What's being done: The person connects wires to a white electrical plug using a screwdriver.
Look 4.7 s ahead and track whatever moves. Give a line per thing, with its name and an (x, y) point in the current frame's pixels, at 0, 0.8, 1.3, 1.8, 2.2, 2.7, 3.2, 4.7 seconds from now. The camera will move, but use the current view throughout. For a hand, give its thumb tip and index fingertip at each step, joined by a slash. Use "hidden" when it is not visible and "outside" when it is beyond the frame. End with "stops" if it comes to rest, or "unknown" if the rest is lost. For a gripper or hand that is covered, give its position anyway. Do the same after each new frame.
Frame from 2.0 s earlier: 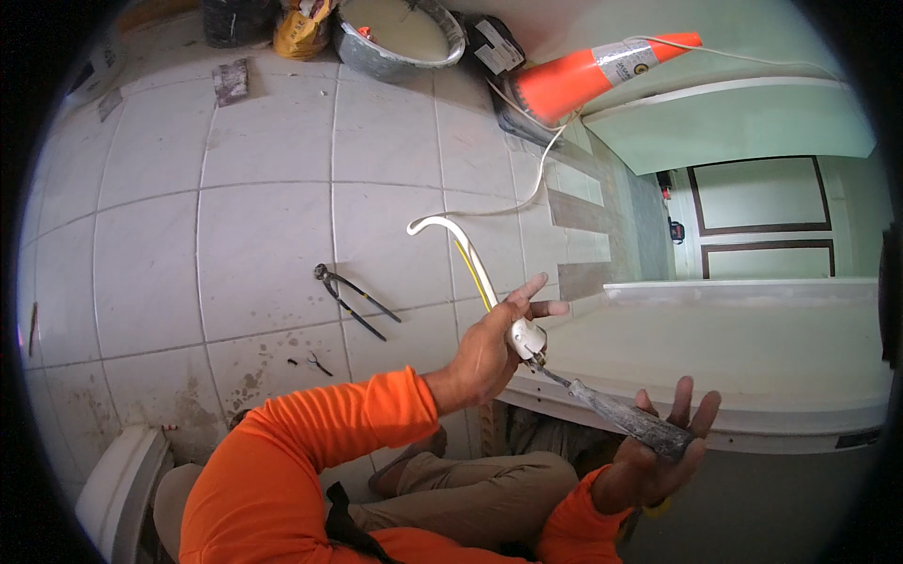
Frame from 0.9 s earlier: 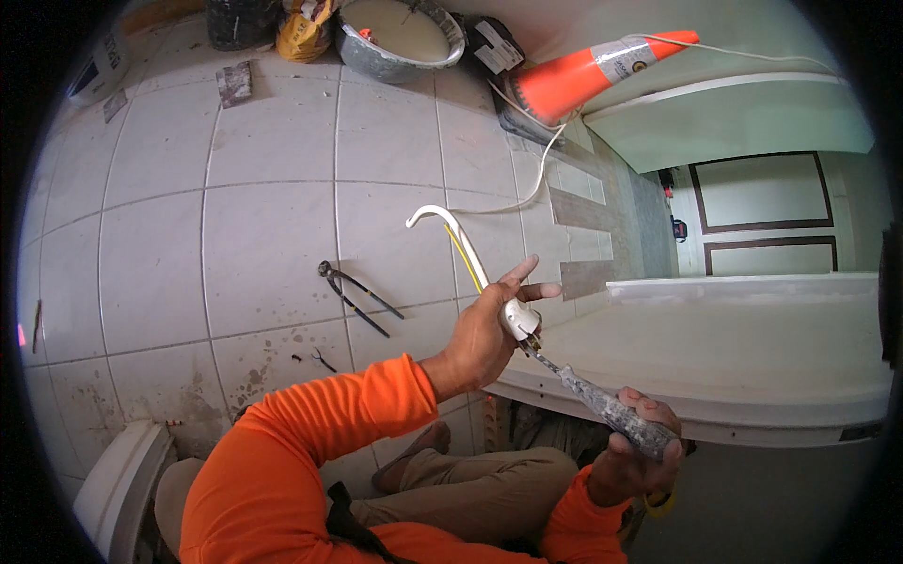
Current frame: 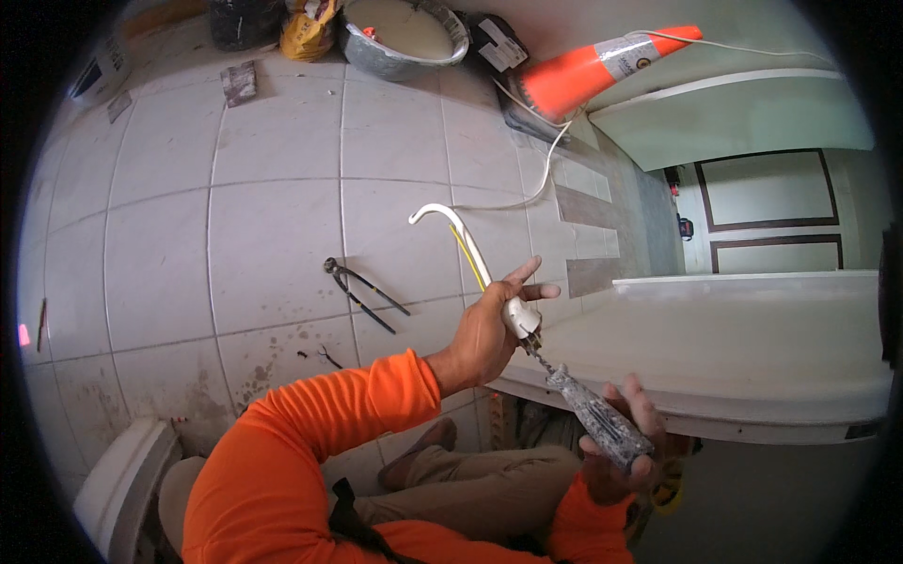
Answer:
white electrical plug with cord: (522, 320) (509, 305) (504, 318) (514, 302) (439, 321) (380, 381) (404, 344) (307, 244)
screwdriver with crusty grey handle: (595, 415) (596, 406) (596, 399) (645, 382) (543, 317) (454, 330) (485, 300) (398, 310)
left hand: (514, 285)/(534, 263) (506, 272)/(525, 250) (499, 285)/(515, 262) (509, 264)/(531, 257) (444, 265)/(461, 290) (398, 304)/(435, 365) (350, 262)/(408, 296) (276, 217)/(310, 219)
right hand: (584, 440)/(647, 454) (575, 432)/(626, 450) (577, 412)/(633, 414) (666, 399)/(712, 373) (504, 319)/(513, 271) (414, 376)/(381, 349) (421, 328)/(397, 294) (395, 247)/(403, 227)

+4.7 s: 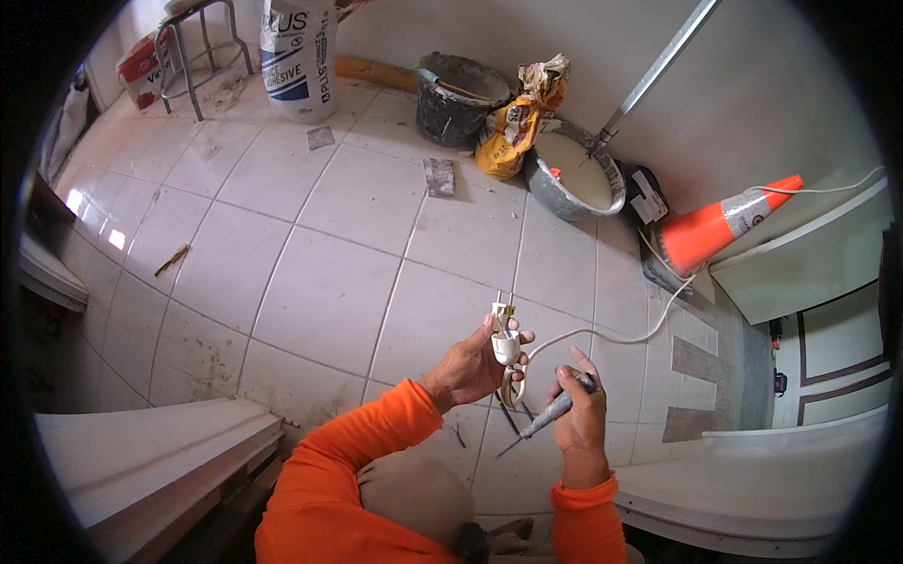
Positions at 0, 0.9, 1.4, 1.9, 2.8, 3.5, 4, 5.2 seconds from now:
white electrical plug with cord: (505, 343) (519, 386) (518, 386) (522, 388) (521, 391) (520, 390) (522, 390) (517, 378)
screwdriver with crusty grey handle: (552, 410) (615, 386) (586, 374) (592, 374) (594, 369) (595, 365) (596, 362) (616, 395)
left hand: (487, 314)/(514, 325) (507, 359)/(530, 373) (506, 361)/(527, 375) (511, 361)/(529, 378) (510, 364)/(528, 379) (509, 363)/(528, 377) (509, 362)/(527, 377) (501, 353)/(526, 364)
right hand: (568, 364)/(570, 351) (647, 394)/(686, 369) (604, 381)/(643, 353) (613, 379)/(648, 353) (635, 375)/(650, 348) (643, 372)/(658, 343) (639, 368)/(658, 342) (655, 392)/(664, 366)

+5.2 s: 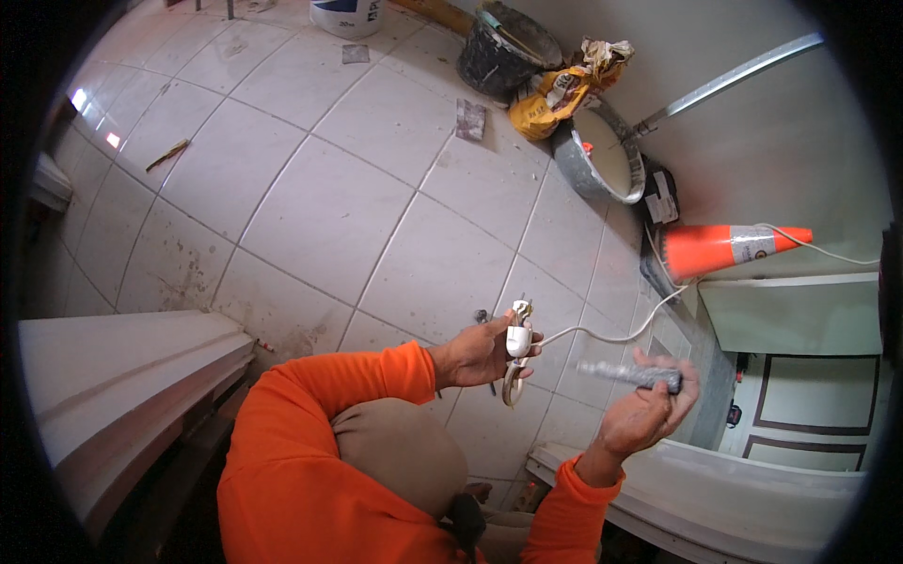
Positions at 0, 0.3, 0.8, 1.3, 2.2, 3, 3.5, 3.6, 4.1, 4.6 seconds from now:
white electrical plug with cord: (518, 337) (518, 313) (547, 322) (552, 325) (514, 345) (517, 345) (528, 342) (529, 342) (522, 344) (522, 352)
screwdriver with crusty grey handle: (625, 374) (538, 368) (568, 371) (577, 377) (547, 378) (554, 412) (557, 416) (558, 415) (545, 368) (542, 368)
left hand: (508, 308)/(530, 325) (502, 289)/(530, 302) (521, 295)/(544, 296) (522, 289)/(538, 302) (489, 319)/(504, 334) (494, 315)/(515, 332) (500, 311)/(519, 320) (501, 311)/(519, 321) (508, 320)/(522, 337) (512, 327)/(521, 345)
right hand: (664, 379)/(674, 356) (525, 347)/(538, 342) (548, 347)/(567, 328) (559, 351)/(557, 359) (526, 363)/(530, 370) (530, 364)/(529, 373) (544, 358)/(537, 367) (543, 360)/(537, 368) (527, 355)/(532, 339) (524, 358)/(530, 356)

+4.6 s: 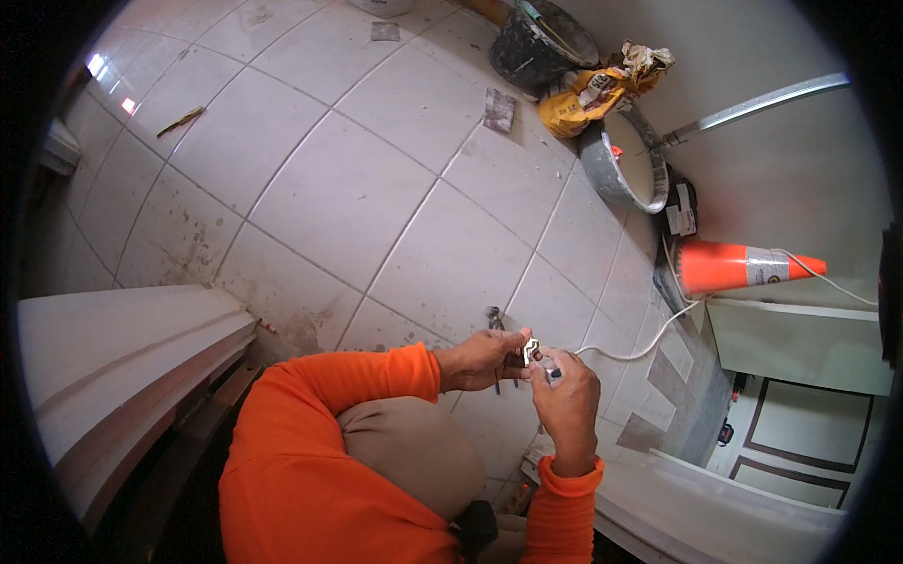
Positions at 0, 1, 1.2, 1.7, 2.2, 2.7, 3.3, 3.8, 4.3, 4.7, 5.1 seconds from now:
white electrical plug with cord: (535, 355) (521, 363) (522, 361) (521, 363) (521, 366) (523, 373) (524, 382) (524, 379) (525, 371) (528, 352) (525, 342)
screwdriver with crusty grey handle: (555, 375) (535, 373) (537, 374) (542, 378) (542, 374) (543, 372) (543, 367) (544, 368) (549, 371) (538, 376) (541, 358)
left hand: (526, 328)/(534, 348) (519, 339)/(525, 355) (520, 342)/(525, 356) (517, 342)/(526, 359) (517, 348)/(522, 359) (515, 352)/(522, 361) (515, 350)/(521, 363) (517, 347)/(523, 359) (522, 348)/(527, 355) (523, 343)/(528, 346) (517, 326)/(531, 324)
right hand: (537, 363)/(543, 361) (527, 369)/(533, 369) (527, 369)/(532, 371) (527, 371)/(527, 373) (527, 371)/(531, 374) (528, 375)/(530, 378) (525, 373)/(529, 376) (527, 369)/(529, 372) (531, 368)/(534, 371) (531, 361)/(534, 363) (516, 347)/(530, 336)

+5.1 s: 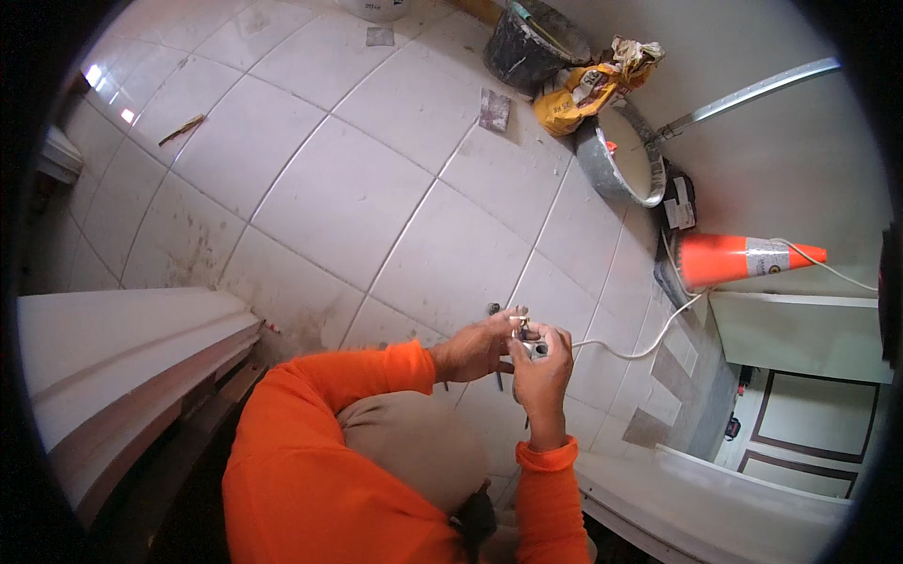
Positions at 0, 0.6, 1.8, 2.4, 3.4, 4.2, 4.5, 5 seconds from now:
white electrical plug with cord: (525, 336) (509, 328) (509, 331) (510, 331) (492, 307) (483, 314) (488, 311) (482, 317)
screwdriver with crusty grey handle: (540, 351) (523, 371) (598, 363) (591, 364) (577, 327) (559, 333) stops
left hand: (516, 320)/(530, 318) (520, 325)/(506, 301) (506, 290)/(531, 300) (508, 293)/(531, 304) (488, 273)/(505, 286) (481, 280)/(497, 290) (492, 282)/(502, 289) (481, 287)/(496, 294)
right hand: (516, 341)/(529, 329) (523, 350)/(541, 314) (626, 392)/(652, 372) (611, 391)/(639, 375) (576, 340)/(599, 330) (550, 344)/(572, 327) (555, 334)/(576, 318) (546, 347)/(579, 324)

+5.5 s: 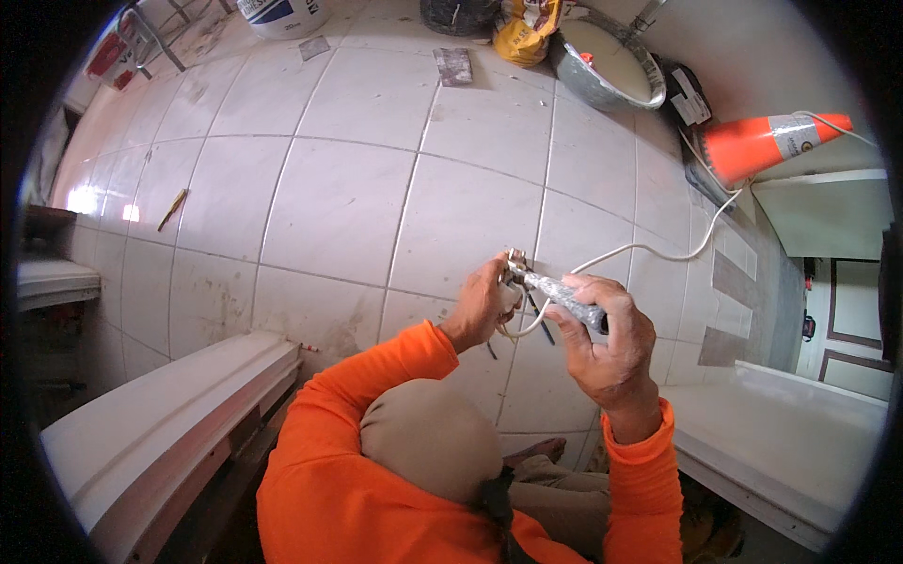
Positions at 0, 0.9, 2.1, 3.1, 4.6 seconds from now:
white electrical plug with cord: (511, 283) (509, 285) (473, 267) (477, 290) (480, 291)
screwdriver with crusty grey handle: (566, 298) (572, 288) (501, 290) (496, 314) (529, 309)
left hand: (499, 258)/(524, 263) (503, 253)/(522, 258) (448, 238)/(468, 223) (452, 256)/(464, 236) (459, 265)/(488, 268)
right hand: (550, 309)/(582, 282) (556, 290)/(598, 267) (467, 288)/(487, 259) (466, 306)/(491, 283) (497, 298)/(512, 288)

